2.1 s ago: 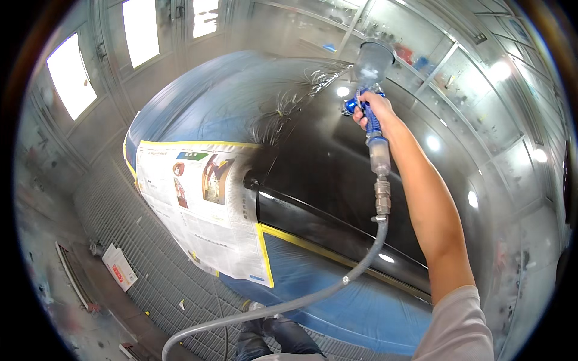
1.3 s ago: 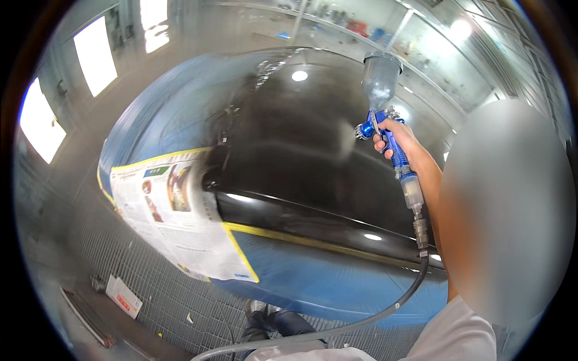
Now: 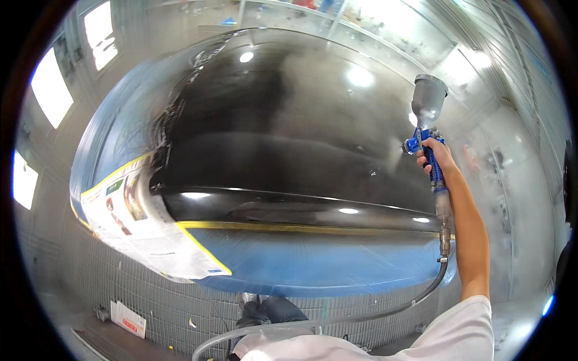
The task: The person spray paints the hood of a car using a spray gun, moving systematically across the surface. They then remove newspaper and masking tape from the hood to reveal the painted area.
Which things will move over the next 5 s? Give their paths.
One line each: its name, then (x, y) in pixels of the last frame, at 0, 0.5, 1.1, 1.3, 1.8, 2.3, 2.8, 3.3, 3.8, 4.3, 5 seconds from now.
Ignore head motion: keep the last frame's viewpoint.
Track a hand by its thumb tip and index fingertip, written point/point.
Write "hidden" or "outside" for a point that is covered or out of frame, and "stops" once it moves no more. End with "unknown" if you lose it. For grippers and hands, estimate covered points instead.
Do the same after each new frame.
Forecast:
blue spray gun with gray cup: (426, 138) (337, 102) (215, 87) (214, 91) (336, 119) (427, 154) (449, 167) (340, 135) (220, 121) (229, 136) (399, 177)
gray air hose: (348, 319) (314, 322) (274, 314) (282, 322) (326, 335) (348, 337) (331, 324) (286, 337) (261, 335) (279, 354) (309, 359)
right hand: (424, 141)/(423, 148) (332, 105)/(333, 110) (205, 91)/(208, 95) (207, 96)/(210, 102) (337, 125)/(336, 128) (424, 157)/(423, 163) (445, 168)/(447, 178) (336, 137)/(336, 142) (214, 127)/(217, 130) (224, 140)/(226, 145) (398, 181)/(394, 185)

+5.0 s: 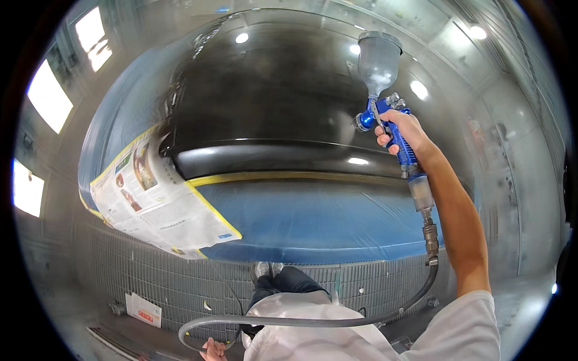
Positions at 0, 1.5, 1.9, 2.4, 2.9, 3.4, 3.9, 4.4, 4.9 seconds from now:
blue spray gun with gray cup: (383, 112) (262, 142) (290, 182) (388, 193) (438, 199) (476, 190) (440, 129) (477, 163) (443, 247)
gray air hose: (321, 323) (240, 329) (238, 325) (267, 315) (298, 310) (333, 298) (352, 353) (342, 301) (263, 337)
left hand: (211, 340)/(210, 342) (202, 356)/outside (196, 348)/(200, 355) (195, 326)/(199, 335) (207, 323)/(207, 330) (221, 324)/(223, 329) (218, 326)/(217, 325) (219, 324)/(211, 331) (213, 348)/(213, 354)
right hand: (383, 116)/(380, 121) (259, 160)/(263, 169) (284, 204)/(287, 207) (381, 208)/(382, 212) (432, 209)/(431, 213) (473, 195)/(470, 196) (446, 137)/(433, 140) (474, 161)/(474, 170) (440, 250)/(438, 242)

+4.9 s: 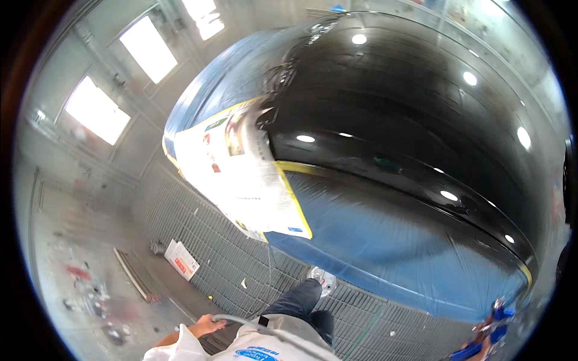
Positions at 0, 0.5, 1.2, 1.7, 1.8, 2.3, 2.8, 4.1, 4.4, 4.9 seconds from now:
blue spray gun with gray cup: (495, 325) (386, 349) outside (321, 360) (325, 359) (339, 342) (339, 337) (296, 342) (298, 343) (302, 344)
gray air hose: (280, 336) (266, 328) (260, 319) (248, 304) (248, 303) (249, 304) (247, 296) hidden hidden (237, 290)
newspaper sheet with yellow tape: (239, 173) (239, 173) (245, 173) (250, 174) (248, 173) (238, 166) (237, 170) (245, 167) (245, 167) (258, 169)
left hand: (226, 322)/(222, 327) (256, 287)/(257, 285) (314, 228)/(312, 227) (298, 229)/(297, 228) (291, 228)/(289, 226) (247, 218)/(245, 216) (260, 237)/(260, 236) (299, 84)/(303, 82) (273, 90)/(275, 88) (312, 250)/(309, 239)
right hand: (491, 328)/(493, 318) (375, 351)/(382, 340) outside/(349, 360) outside/(324, 356) (310, 360)/(329, 355) (327, 346)/(342, 336) (325, 341)/(344, 332) (281, 334)/(297, 332) (285, 337)/(301, 335) (287, 342)/(308, 338)

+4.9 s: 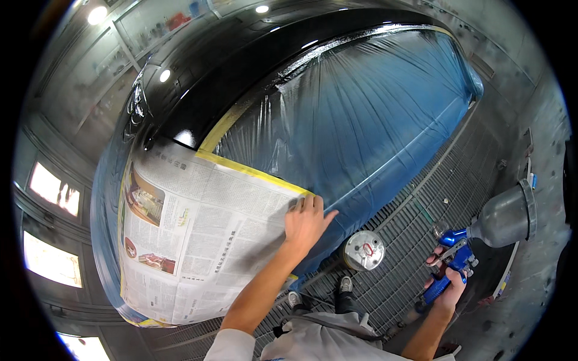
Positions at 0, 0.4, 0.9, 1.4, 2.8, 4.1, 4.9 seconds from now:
blue spray gun with gray cup: (457, 250) (467, 238) (449, 231) (421, 296) (476, 236) (495, 176) (517, 108)
gray air hose: (348, 329) (357, 324) (345, 331) (344, 318) (454, 259) hidden (502, 158)
newspaper sheet with yellow tape: (203, 235) (197, 238) (218, 265) stops
metal can with red handle: (364, 251) (364, 251) (364, 251) (364, 251) (382, 237) (436, 165) (440, 163)
left hand: (332, 212)/(317, 207) (302, 223)/(298, 227) (192, 262)/(189, 264) (321, 339)/(322, 335) (377, 245)/(374, 246) (430, 179)/(426, 181) (455, 238)/(453, 238)
right hand: (451, 270)/(448, 245) (462, 258)/(457, 237) (448, 246)/(440, 228) (413, 295)/(417, 292) (472, 239)/(471, 237) (493, 181)/(492, 180) (516, 111)/(513, 107)

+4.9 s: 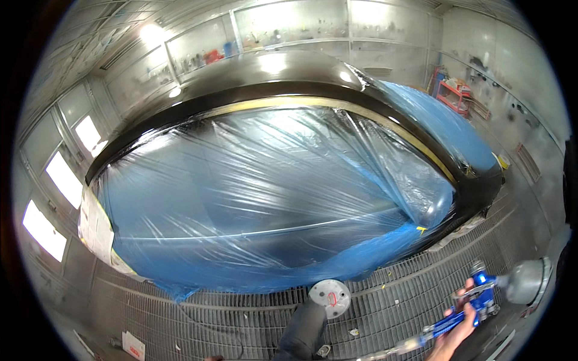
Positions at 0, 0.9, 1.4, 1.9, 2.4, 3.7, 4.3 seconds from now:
blue spray gun with gray cup: (482, 293) (493, 146) (460, 17) outside outside (433, 97) (399, 75)
gray air hose: (354, 359) (312, 354) (350, 344) (371, 285) (402, 291) (475, 306) (361, 227)
left hand: (226, 360)/(228, 359) (230, 334)/(226, 339) (231, 339)/(224, 343) outside (280, 356)/(283, 357) (227, 286)/(216, 294) (226, 261)/(216, 271)
right hand: (467, 304)/(476, 287) (487, 156)/(490, 149) (457, 21)/(458, 26) (411, 1)/(409, 6) outside/(348, 6) (433, 99)/(425, 106) (398, 74)/(397, 76)

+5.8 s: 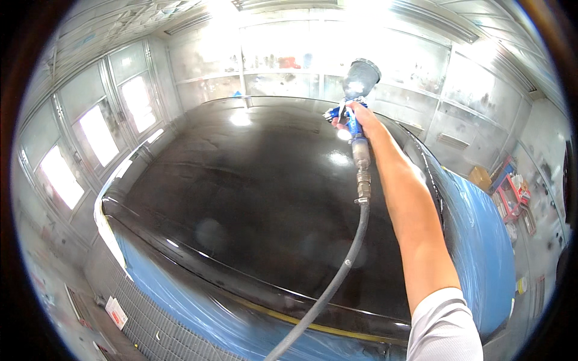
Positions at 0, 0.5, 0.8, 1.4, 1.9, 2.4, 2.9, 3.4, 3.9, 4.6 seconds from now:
blue spray gun with gray cup: (351, 112) (395, 128) (433, 149) (458, 165) (412, 136) (329, 114) (379, 132) (444, 162) (458, 175) (338, 126)
gray air hose: (323, 301) (364, 304) (392, 310) (413, 315) (384, 309) (336, 310) (369, 327) (394, 340) (407, 345) (320, 335)
right hand: (346, 104)/(338, 110) (391, 124)/(389, 129) (428, 141)/(426, 147) (452, 159)/(452, 165) (408, 130)/(407, 136) (323, 108)/(322, 118) (374, 129)/(374, 136) (441, 157)/(440, 163) (453, 169)/(453, 175) (329, 122)/(330, 128)

